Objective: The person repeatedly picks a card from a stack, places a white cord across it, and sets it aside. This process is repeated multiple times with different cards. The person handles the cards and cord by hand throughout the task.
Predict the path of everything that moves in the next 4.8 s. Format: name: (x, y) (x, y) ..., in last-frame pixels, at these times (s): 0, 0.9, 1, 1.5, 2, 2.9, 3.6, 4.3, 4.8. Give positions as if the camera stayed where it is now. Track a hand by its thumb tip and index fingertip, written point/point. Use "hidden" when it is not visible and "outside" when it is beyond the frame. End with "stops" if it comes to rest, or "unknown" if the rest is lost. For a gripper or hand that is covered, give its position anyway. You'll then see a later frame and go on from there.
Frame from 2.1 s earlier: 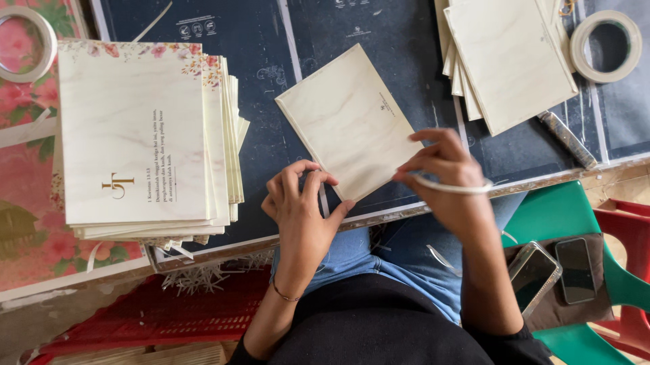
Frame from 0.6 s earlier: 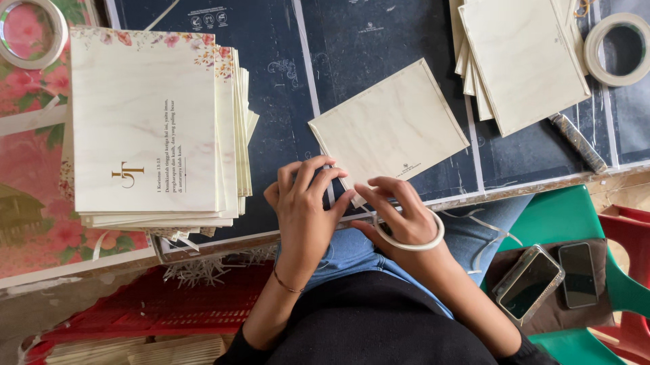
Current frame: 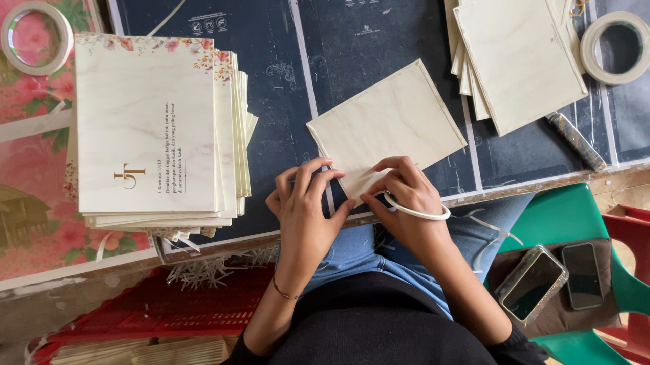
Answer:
cream marbled invitation card: (386, 132) (385, 132) (384, 133) (372, 134) (360, 131) (364, 170) (581, 33) (526, 56) (526, 56)
cream marbled invitation card: (145, 124) (145, 124) (145, 124) (145, 124) (145, 124) (145, 124) (145, 124) (209, 131) (162, 85)
thin white tape roll: (417, 207) (521, 152) (516, 150) (482, 167) (460, 196) (489, 241) outside (594, 165) (593, 206)
left hand: (355, 205)/(341, 180) (360, 207)/(342, 179) (360, 208)/(342, 179) (323, 190)/(311, 169) (400, 191)/(399, 165) (368, 214)/(395, 194) (251, 150)/(179, 111) (247, 201)/(213, 171) (241, 221)/(155, 214)
right hand: (367, 193)/(377, 194) (468, 139)/(477, 138) (465, 140)/(475, 138) (439, 177)/(441, 175) (422, 192)/(419, 177) (439, 216)/(454, 203) (632, 77)/outside (553, 109)/(620, 97) (582, 146)/(582, 146)

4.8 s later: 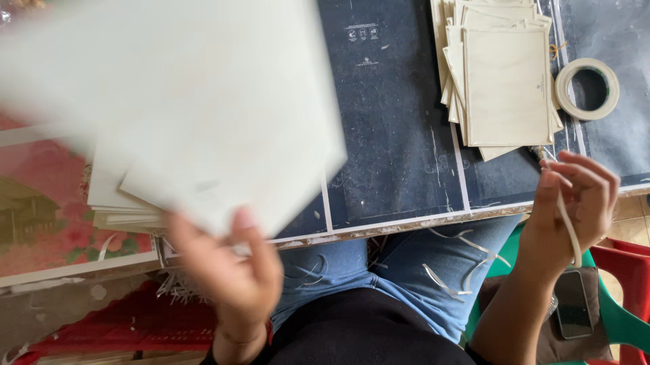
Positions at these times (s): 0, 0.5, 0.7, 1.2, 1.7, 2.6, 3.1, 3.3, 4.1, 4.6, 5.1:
cream marbled invitation card: (188, 96) (377, 170) (373, 173) (373, 163) (372, 160) (373, 162) (379, 159) (368, 154) stops
thin white tape roll: (567, 223) (455, 243) (434, 244) (415, 245) (405, 249) (477, 228) (419, 251) (394, 245) (405, 230) (403, 228) (498, 168)
left hand: (248, 219)/(173, 206) (369, 206)/(352, 163) (352, 239)/(361, 203) (345, 215)/(341, 207) (347, 227)/(342, 207) (348, 230)/(340, 209) (357, 209)/(346, 188) (349, 208)/(341, 201) (355, 223)/(338, 208) (357, 219)/(338, 207) (352, 222)/(332, 207)
right hand: (555, 169)/(555, 169) (407, 207)/(410, 199) (385, 213)/(390, 203) (363, 229)/(370, 225) (352, 229)/(360, 226) (432, 206)/(441, 207) (377, 227)/(385, 232) (354, 226)/(353, 215) (357, 212)/(368, 211) (355, 213)/(365, 210) (445, 149)/(452, 148)

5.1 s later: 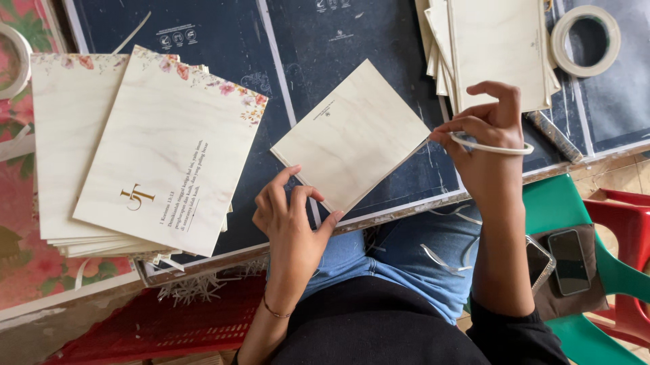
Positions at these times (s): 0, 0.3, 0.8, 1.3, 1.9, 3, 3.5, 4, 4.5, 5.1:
cream marbled invitation card: (350, 139) (350, 139) (354, 138) (346, 142) (341, 142) (340, 139) (362, 136) (372, 144) (372, 143) (364, 147)
thin white tape roll: (492, 144) (484, 139) (468, 157) (401, 236) (407, 236) (473, 167) (448, 202) (392, 230) (410, 216) (392, 220)
left hand: (341, 216)/(318, 203) (341, 217)/(317, 206) (335, 213)/(306, 198) (343, 198)/(328, 182) (341, 220)/(324, 197) (351, 221)/(320, 203) (323, 199)/(300, 183) (347, 206)/(333, 192) (349, 217)/(333, 192) (340, 222)/(313, 191)
right hand: (433, 128)/(441, 126) (430, 124)/(438, 123) (427, 144)/(433, 144) (355, 215)/(358, 219) (356, 213)/(359, 208) (420, 158)/(427, 155) (403, 203)/(407, 200) (342, 222)/(343, 187) (360, 206)/(367, 204) (344, 215)/(349, 212)

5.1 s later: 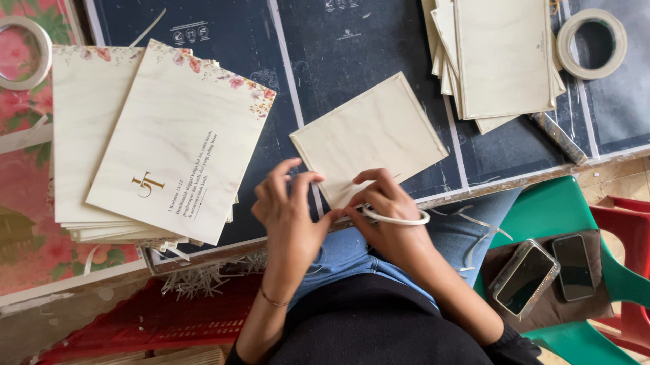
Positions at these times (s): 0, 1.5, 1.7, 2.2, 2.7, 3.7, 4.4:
cream marbled invitation card: (369, 143) (340, 150) (339, 152) (341, 150) (357, 187) (534, 47) (490, 70)
cream marbled invitation card: (181, 142) (181, 142) (181, 142) (181, 142) (181, 142) (179, 140) (354, 142)
thin white tape roll: (395, 215) (450, 200) (457, 205) (468, 225) (456, 258) (611, 154) (541, 195)
left hand: (344, 216)/(318, 185) (355, 198)/(349, 181) (389, 191)/(392, 167) (403, 191)/(386, 155) (412, 251)/(407, 191) (277, 168)/(201, 121) (327, 167)/(321, 142)
right hand: (348, 209)/(353, 206) (407, 191)/(413, 191) (407, 192)/(412, 190) (424, 197)/(429, 202) (418, 238)/(434, 225) (563, 113)/outside (513, 146)/(513, 143)

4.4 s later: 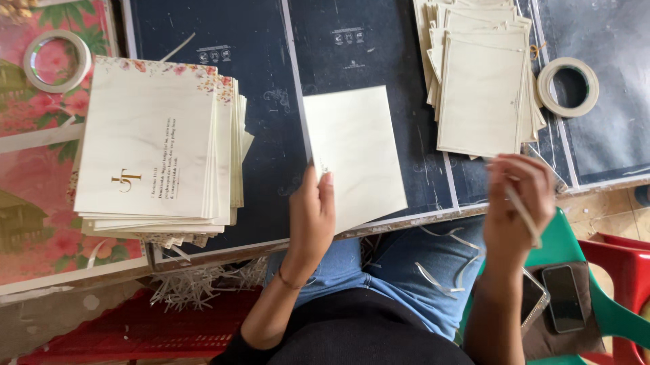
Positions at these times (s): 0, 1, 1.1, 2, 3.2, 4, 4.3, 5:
cream marbled invitation card: (355, 157) (364, 166) (364, 166) (362, 165) (370, 160) stops
thin white tape roll: (522, 213) (402, 248) (403, 248) (473, 232) (388, 245) (398, 229) (430, 217) (478, 183)
left hand: (329, 177)/(325, 155) (345, 232)/(333, 220) (344, 232)/(332, 220) (344, 234)/(330, 220) (338, 210)/(331, 200) (350, 230)/(330, 201) stops
right hand: (497, 168)/(497, 165) (350, 232)/(357, 230) (350, 233)/(358, 232) (425, 207)/(432, 207) (342, 228)/(346, 201) (351, 216)/(359, 216) (380, 203)/(383, 198) (439, 171)/(445, 167)

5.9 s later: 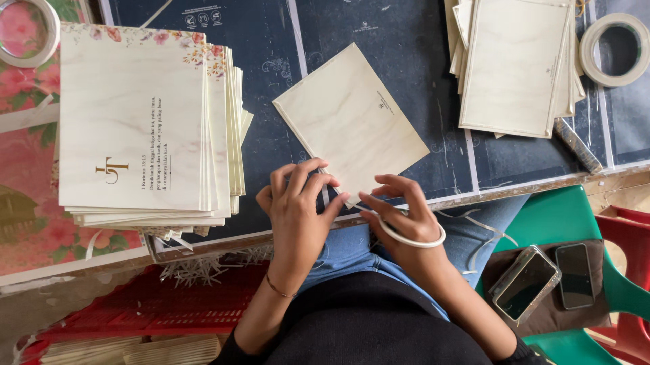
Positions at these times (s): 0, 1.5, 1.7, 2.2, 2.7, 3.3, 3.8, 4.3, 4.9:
cream marbled invitation card: (350, 126) (349, 125) (349, 126) (374, 138) (376, 140) (378, 139) (377, 139) (375, 139) (331, 134)
thin white tape roll: (411, 228) (474, 162) (468, 164) (385, 219) (404, 234) (401, 213) (508, 179) (504, 166) (420, 209)
left hand: (349, 196)/(334, 190) (352, 209)/(333, 195) (351, 207)/(332, 195) (333, 182)/(321, 176) (341, 205)/(326, 184) (349, 213)/(328, 189) (345, 212)/(327, 195) (345, 209)/(329, 194) (367, 190)/(364, 168)
right hand: (365, 210)/(361, 195) (424, 151)/(432, 148) (425, 152)/(431, 150) (342, 206)/(349, 207) (358, 211)/(358, 206) (352, 201)/(362, 199) (451, 158)/(460, 156) (456, 152)/(462, 150) (376, 195)/(385, 192)

